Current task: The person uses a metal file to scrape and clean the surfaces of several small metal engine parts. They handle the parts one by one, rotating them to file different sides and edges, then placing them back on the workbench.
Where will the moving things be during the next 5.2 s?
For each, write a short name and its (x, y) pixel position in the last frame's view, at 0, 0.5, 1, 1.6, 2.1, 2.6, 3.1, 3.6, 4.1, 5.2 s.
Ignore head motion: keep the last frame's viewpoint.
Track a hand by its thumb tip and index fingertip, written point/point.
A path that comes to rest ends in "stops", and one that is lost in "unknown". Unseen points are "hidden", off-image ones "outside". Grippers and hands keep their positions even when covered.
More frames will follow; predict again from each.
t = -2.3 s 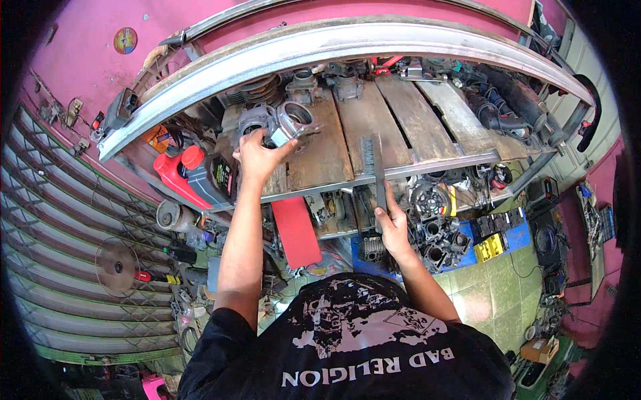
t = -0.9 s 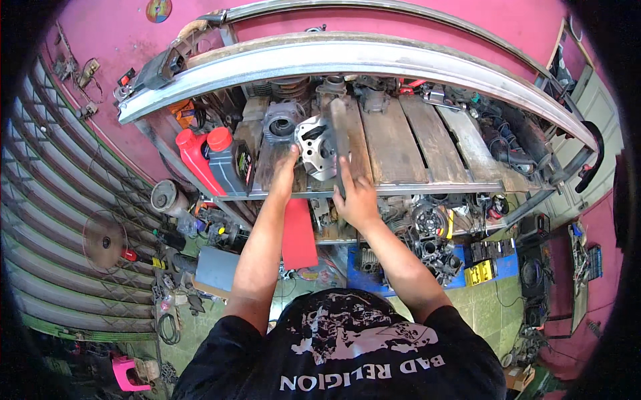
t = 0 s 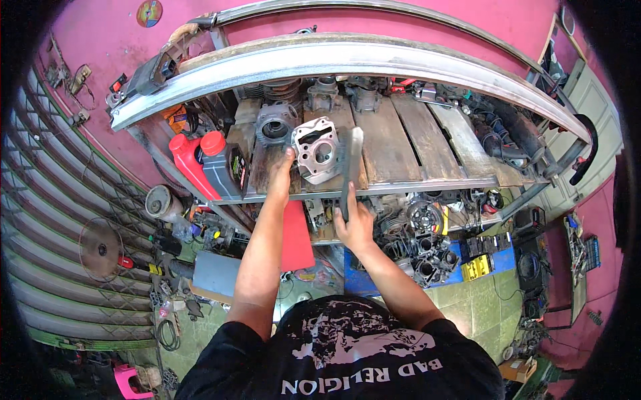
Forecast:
wire brush with dark handle: (352, 168) (321, 182) (345, 173) (312, 172) (323, 169) (385, 149) (368, 134) (374, 143) (380, 151) (380, 151)
finned silver cylinder head: (317, 151) (319, 154) (311, 154) (318, 151) (314, 150) (316, 157) (313, 160) (315, 160) (300, 160) (277, 154)
left hand: (289, 148)/(296, 150) (285, 149)/(296, 150) (281, 145)/(293, 146) (282, 145)/(298, 146) (283, 145)/(296, 144) (284, 151)/(292, 149) (287, 151)/(291, 154) (293, 136)/(294, 154) (294, 191)/(268, 152) (271, 191)/(258, 161)
right hand: (335, 214)/(349, 184) (332, 227)/(338, 199) (333, 218)/(347, 191) (317, 214)/(317, 190) (329, 217)/(331, 189) (389, 182)/(387, 160) (357, 164)/(364, 142) (327, 165)/(320, 145) (321, 174)/(312, 131) (298, 180)/(293, 146)

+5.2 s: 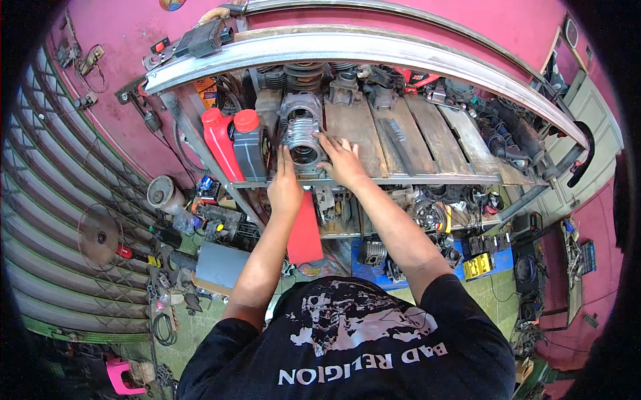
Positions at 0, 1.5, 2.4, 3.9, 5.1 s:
gray domed cylinder head cover: hidden hidden hidden (400, 267) (362, 151)
left hand: (293, 177)/(283, 145) (258, 184)/(244, 175) (267, 215)/(254, 207) (405, 285)/(397, 275) (361, 170)/(348, 161)
right hand: (320, 167)/(317, 134) (266, 186)/(276, 151) (275, 206)/(278, 179) (409, 279)/(408, 254) (375, 176)/(376, 141)

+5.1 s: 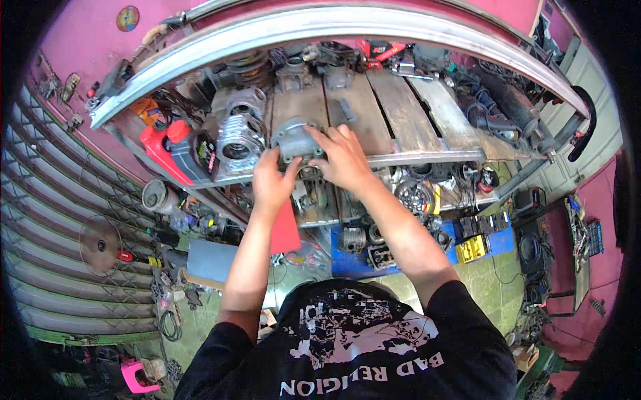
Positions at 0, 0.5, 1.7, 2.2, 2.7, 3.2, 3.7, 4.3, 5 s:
wire brush with dark handle: (348, 114) (350, 123) (302, 99) (323, 152) (319, 105) (318, 145) (279, 114) (304, 134) (329, 139)
gray domed cylinder head cover: (296, 141) (305, 139) (295, 132) (299, 135) (300, 133) (300, 136) (309, 130) (296, 138) (300, 138)
left hand: (299, 161)/(284, 153) (300, 147)/(286, 140) (302, 147)/(287, 138) (303, 146)/(289, 142) (304, 146)/(290, 141) (306, 151)/(292, 145) (293, 152)/(290, 147) (306, 155)/(290, 145) (304, 154)/(291, 146)
right hand: (316, 165)/(309, 128) (342, 154)/(363, 125) (306, 129)/(310, 108) (341, 189)/(339, 157) (319, 140)/(327, 117) (334, 188)/(334, 157) (287, 146)/(290, 124) (319, 174)/(319, 145) (333, 192)/(339, 162)

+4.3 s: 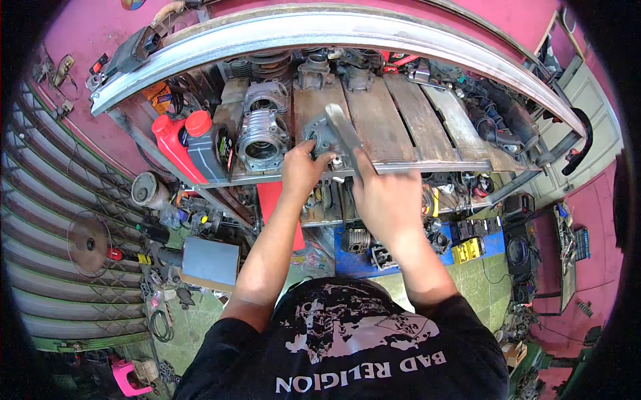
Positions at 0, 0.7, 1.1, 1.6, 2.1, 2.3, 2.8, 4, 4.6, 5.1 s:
wire brush with dark handle: (348, 138) (368, 145) (369, 125) (365, 122) (369, 145) (359, 122) (366, 126) (362, 149) (356, 164) (358, 159)
left hand: (334, 157)/(317, 145) (332, 156)/(319, 146) (332, 154)/(316, 146) (330, 153)/(317, 144) (322, 154)/(309, 146) (319, 152)/(306, 144) (321, 151)/(307, 142) (343, 154)/(319, 155) (343, 149)/(327, 151) (326, 139)/(303, 123)
right hand: (360, 181)/(361, 150) (367, 198)/(376, 169) (377, 153)/(378, 132) (374, 149)/(376, 130) (374, 171)/(376, 154) (371, 139)/(368, 133) (372, 144)/(366, 140) (360, 174)/(372, 158) (338, 193)/(361, 170) (342, 191)/(363, 168)

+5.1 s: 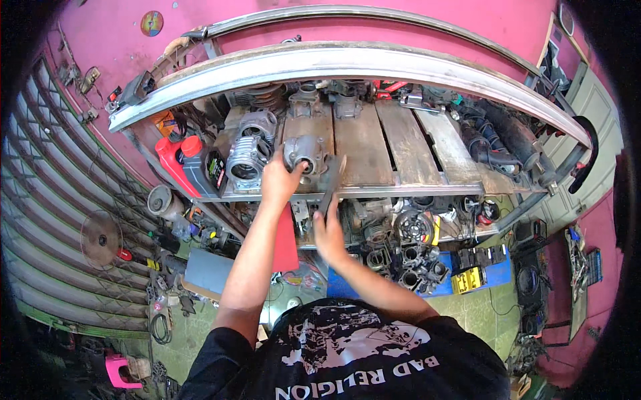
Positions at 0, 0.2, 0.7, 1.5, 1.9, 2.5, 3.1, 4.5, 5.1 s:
wire brush with dark handle: (332, 183) (331, 181) (337, 168) (334, 175) (353, 166) (346, 179) (343, 162) (341, 173) (337, 162)
gray domed cylinder head cover: (303, 154) (299, 157) (298, 152) (296, 155) (318, 158) (316, 164) (316, 164) (310, 159) (311, 157)
left hand: (301, 164)/(281, 150) (300, 168)/(282, 168) (302, 165)/(285, 166) (302, 165)/(285, 166) (327, 174)/(312, 163) (318, 166)/(302, 147) (316, 168)/(304, 149) (303, 175)/(299, 149) (306, 168)/(312, 141)
right hand: (315, 212)/(337, 191) (318, 207)/(337, 188) (340, 180)/(342, 168) (336, 202)/(342, 183) (347, 190)/(360, 175) (333, 205)/(350, 186) (344, 203)/(354, 173) (331, 200)/(347, 177) (328, 179)/(340, 160)

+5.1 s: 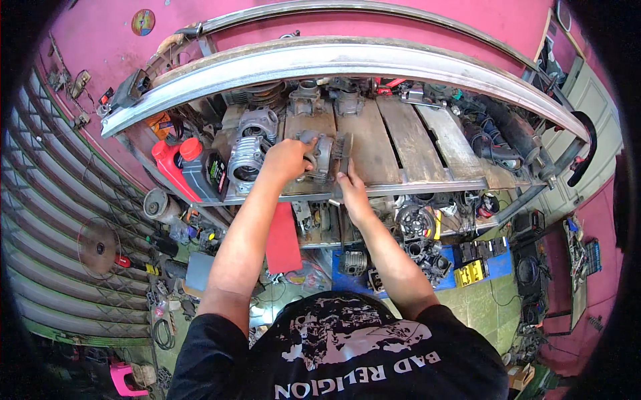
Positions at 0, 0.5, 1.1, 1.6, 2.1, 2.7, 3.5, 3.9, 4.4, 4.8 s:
wire brush with dark handle: (344, 161) (341, 170) (342, 171) (340, 176) (339, 172) (332, 198) (342, 159) (346, 182) (335, 187) (327, 192)
gray domed cylinder head cover: (317, 157) (315, 155) (310, 158) (311, 165) (308, 165) (307, 166) (311, 157) (315, 155) stops
left hand: (312, 169)/(317, 140) (314, 169)/(315, 142) (324, 182)/(315, 166) (313, 179)/(300, 147) (313, 182)/(296, 147) (312, 182)/(300, 148) (315, 166)/(303, 142) (320, 155)/(303, 142) (324, 161)/(302, 136) (326, 158)/(304, 136)
right hand: (335, 179)/(346, 159) (334, 193)/(348, 173) (339, 191)/(351, 173) (335, 202)/(347, 177) (334, 197)/(347, 173) (324, 238)/(343, 203) (332, 194)/(352, 160) (334, 217)/(355, 187) (305, 215)/(341, 197) (295, 216)/(332, 199)

